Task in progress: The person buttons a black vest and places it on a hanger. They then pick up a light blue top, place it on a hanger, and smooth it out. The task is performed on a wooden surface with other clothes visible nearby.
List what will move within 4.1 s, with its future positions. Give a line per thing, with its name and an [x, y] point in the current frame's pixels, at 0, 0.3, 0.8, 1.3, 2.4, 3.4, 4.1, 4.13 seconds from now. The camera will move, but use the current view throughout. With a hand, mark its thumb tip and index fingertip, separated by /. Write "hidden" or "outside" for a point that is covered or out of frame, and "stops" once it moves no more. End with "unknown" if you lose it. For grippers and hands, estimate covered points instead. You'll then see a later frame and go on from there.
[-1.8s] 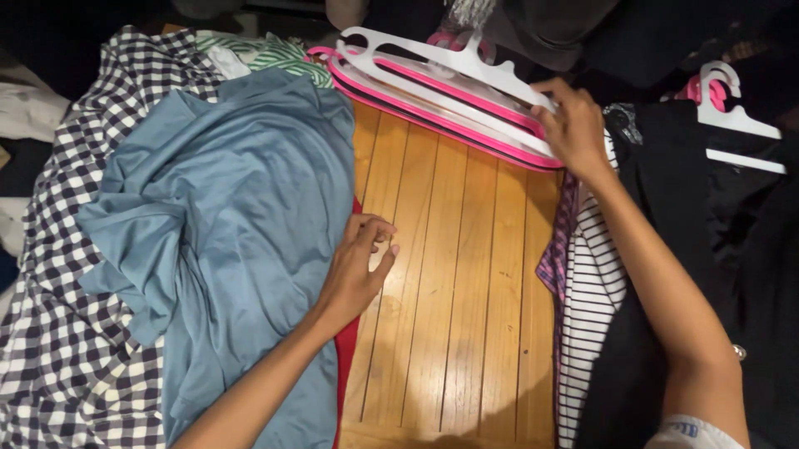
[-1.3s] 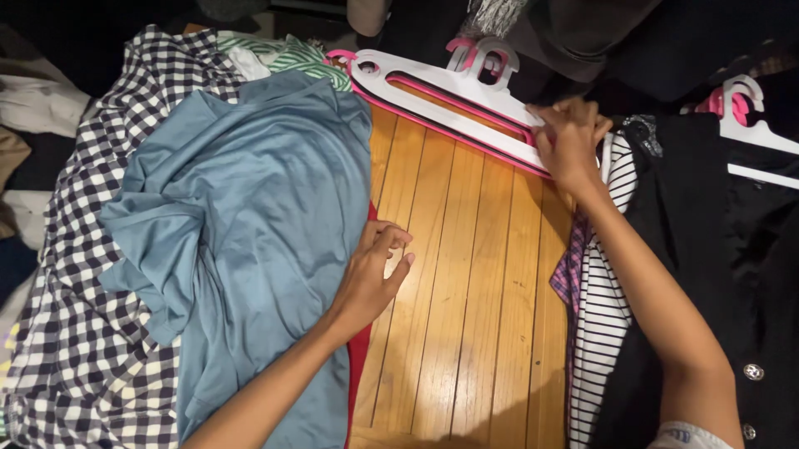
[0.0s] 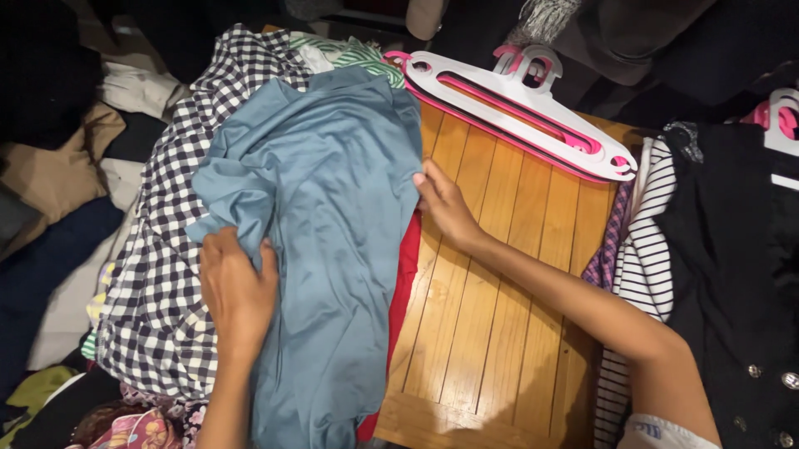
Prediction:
light blue top: [322, 237] [342, 245] [419, 259] [487, 275] [449, 253] [481, 235] [486, 215] [487, 216]
left hand: [264, 245]/[240, 237] [286, 256]/[278, 230] [400, 246]/[376, 227] [483, 226]/[455, 210] [413, 253]/[380, 224] [435, 242]/[411, 175] [436, 222]/[434, 201] [444, 230]/[443, 216]
right hand: [417, 174]/[411, 181] [458, 173]/[450, 168] [574, 188]/[567, 180] [647, 200]/[644, 206] [554, 279]/[570, 275] [571, 248]/[601, 189] [605, 227]/[646, 181] [600, 228]/[638, 182]

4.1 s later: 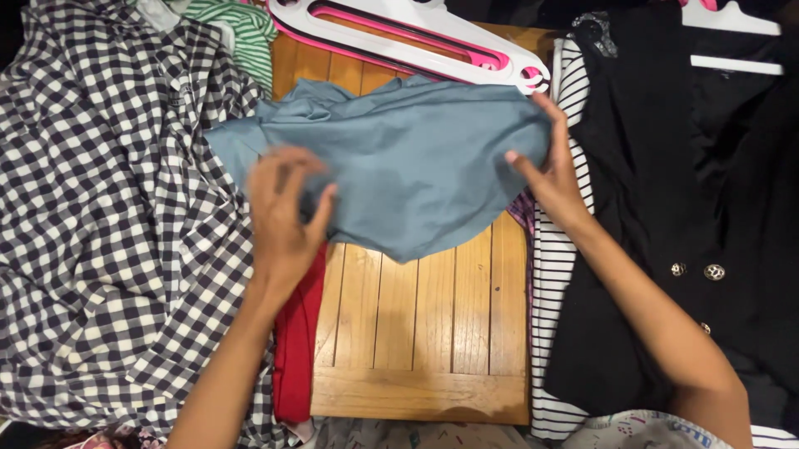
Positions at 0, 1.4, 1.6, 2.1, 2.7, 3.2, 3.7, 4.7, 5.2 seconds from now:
white plastic hanger: [412, 25] [412, 25] [412, 25] [412, 25] [402, 21] [408, 24] [408, 27] [442, 201] [438, 281]
light blue top: [393, 162] [380, 159] [382, 157] [397, 189] stops
left hand: [332, 190]/[324, 175] [376, 240]/[365, 179] [374, 223]/[363, 182] [374, 242]/[380, 217] [380, 238]/[375, 218] [378, 239]/[373, 217] [379, 239]/[374, 217] [351, 207]/[362, 200] [348, 193]/[344, 153]
right hand: [508, 152]/[539, 92] [467, 219]/[455, 215] [478, 212]/[473, 211] [466, 228]/[466, 220] [497, 67]/[487, 58] [470, 51]/[466, 26] [471, 50]/[467, 29] [529, 202]/[526, 175] [487, 253]/[489, 234]

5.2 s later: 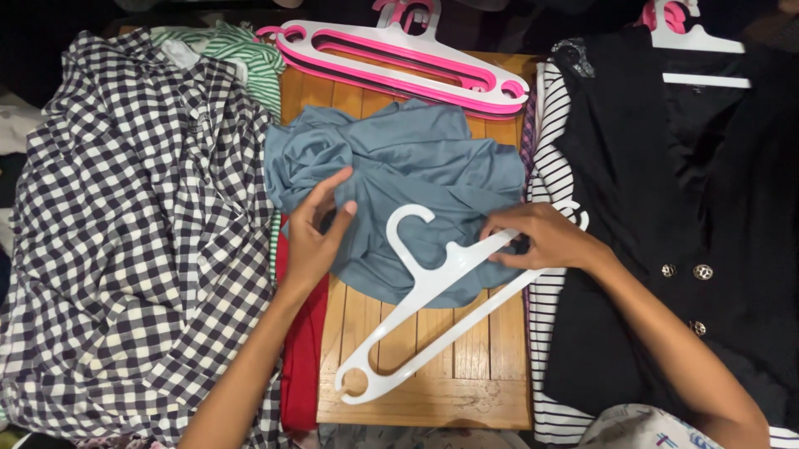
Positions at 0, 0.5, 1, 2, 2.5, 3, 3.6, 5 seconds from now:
white plastic hanger: [439, 289] [437, 269] [434, 248] stops
light blue top: [393, 197] [394, 194] [395, 202] [397, 206] [397, 200] [397, 201] [398, 213] [405, 222]
left hand: [352, 204]/[348, 168] [440, 317]/[457, 267] [454, 353]/[456, 350] [428, 317]/[445, 292] [415, 305]/[434, 246] [408, 302]/[438, 277] [410, 330]/[455, 297] [434, 328]/[451, 315]
right hand: [484, 257]/[484, 239] [483, 250]/[482, 226] [486, 235]/[492, 191] [487, 230]/[493, 186] [486, 227]/[489, 183] [486, 227]/[488, 185] [488, 226]/[494, 184] [490, 228]/[496, 187]

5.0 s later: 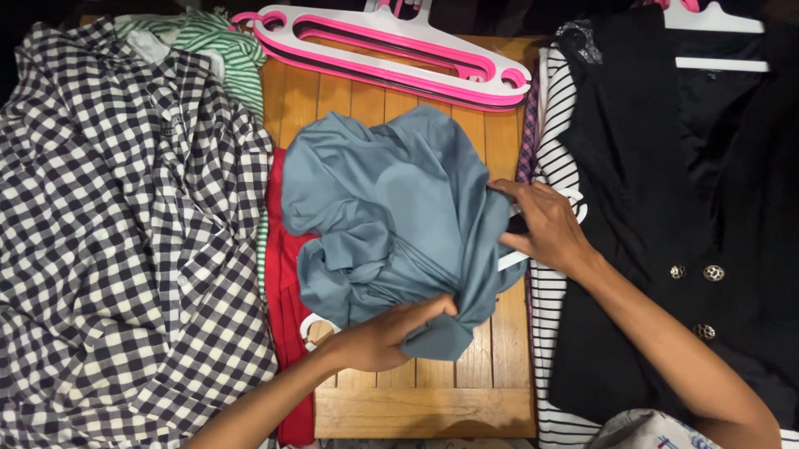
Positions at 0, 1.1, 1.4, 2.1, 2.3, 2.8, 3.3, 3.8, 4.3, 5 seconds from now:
white plastic hanger: [431, 247] [449, 198] [449, 199] [450, 198] [450, 190] stops
light blue top: [399, 227] [426, 198] [424, 197] [425, 207] [418, 199] [424, 194] [424, 195] [423, 196] [424, 197] [414, 197]
left hand: [432, 342]/[450, 329] [386, 272]/[411, 248] [406, 301]/[399, 232] [312, 203]/[318, 210] [256, 195]/[264, 201] [293, 200]/[288, 201] [275, 196]/[279, 206] [282, 199]/[293, 206] [291, 198]/[288, 202] [264, 195]/[270, 202]
right hand: [489, 231]/[496, 187] [528, 190]/[525, 168] [526, 197]/[524, 171] [521, 199]/[526, 173] [529, 192]/[537, 167] [536, 188]/[541, 164] [531, 191]/[538, 169] stops

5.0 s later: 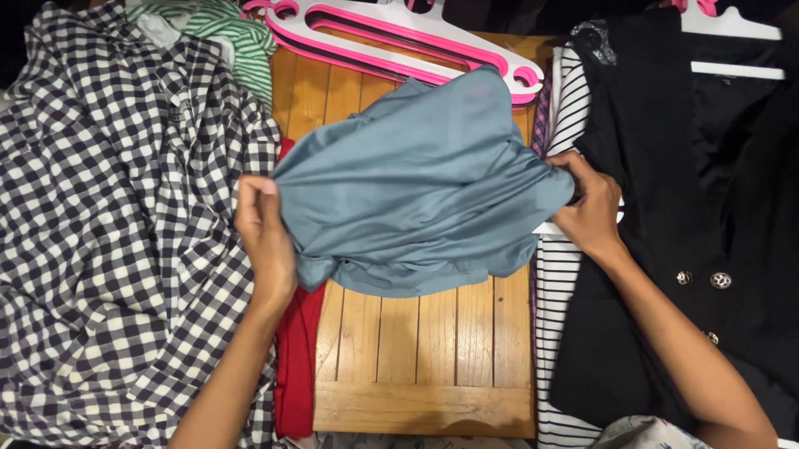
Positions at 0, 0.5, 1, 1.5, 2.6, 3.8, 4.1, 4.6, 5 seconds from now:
white plastic hanger: [456, 185] [458, 179] [453, 182] [447, 184] [439, 189] [443, 177] [446, 163] [446, 171] [441, 184]
light blue top: [422, 193] [430, 188] [425, 194] [421, 199] [421, 209] [420, 217] [418, 214] [419, 218] [419, 222]
left hand: [271, 187]/[277, 194] [341, 210]/[338, 225] [378, 292]/[389, 291] [383, 249]/[372, 238] [415, 267]/[401, 271] [290, 189]/[296, 183] [266, 197]/[270, 193] [288, 191]/[275, 167] [272, 189]/[281, 197]

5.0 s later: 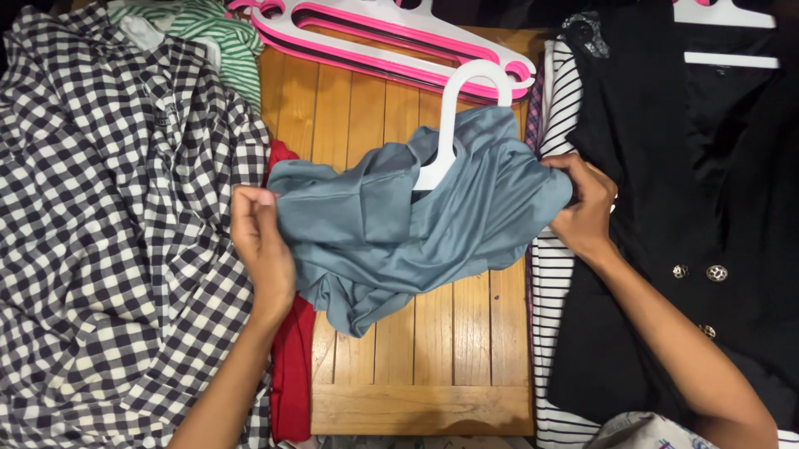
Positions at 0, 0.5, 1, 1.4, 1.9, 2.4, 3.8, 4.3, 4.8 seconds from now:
white plastic hanger: [434, 182] [432, 188] [425, 202] [427, 200] [426, 209] [427, 206] [350, 174] [353, 176] [352, 183]
light blue top: [412, 222] [406, 225] [406, 231] [407, 230] [407, 234] [407, 231] [423, 206] [426, 206] [418, 210]
left hand: [262, 192]/[272, 200] [216, 192]/[217, 187] [358, 220]/[358, 203] [351, 221]/[334, 208] [327, 213]/[340, 212] [358, 228]/[342, 219] [279, 195]/[275, 184] [284, 197]/[280, 183] [283, 201]/[281, 191]
right hand: [528, 185]/[543, 169] [526, 186]/[542, 172] [520, 193]/[533, 177] [524, 188]/[536, 175] [524, 190]/[535, 180] [527, 187]/[537, 177] [611, 157]/[623, 148] [627, 140]/[635, 149] [611, 145]/[556, 144]

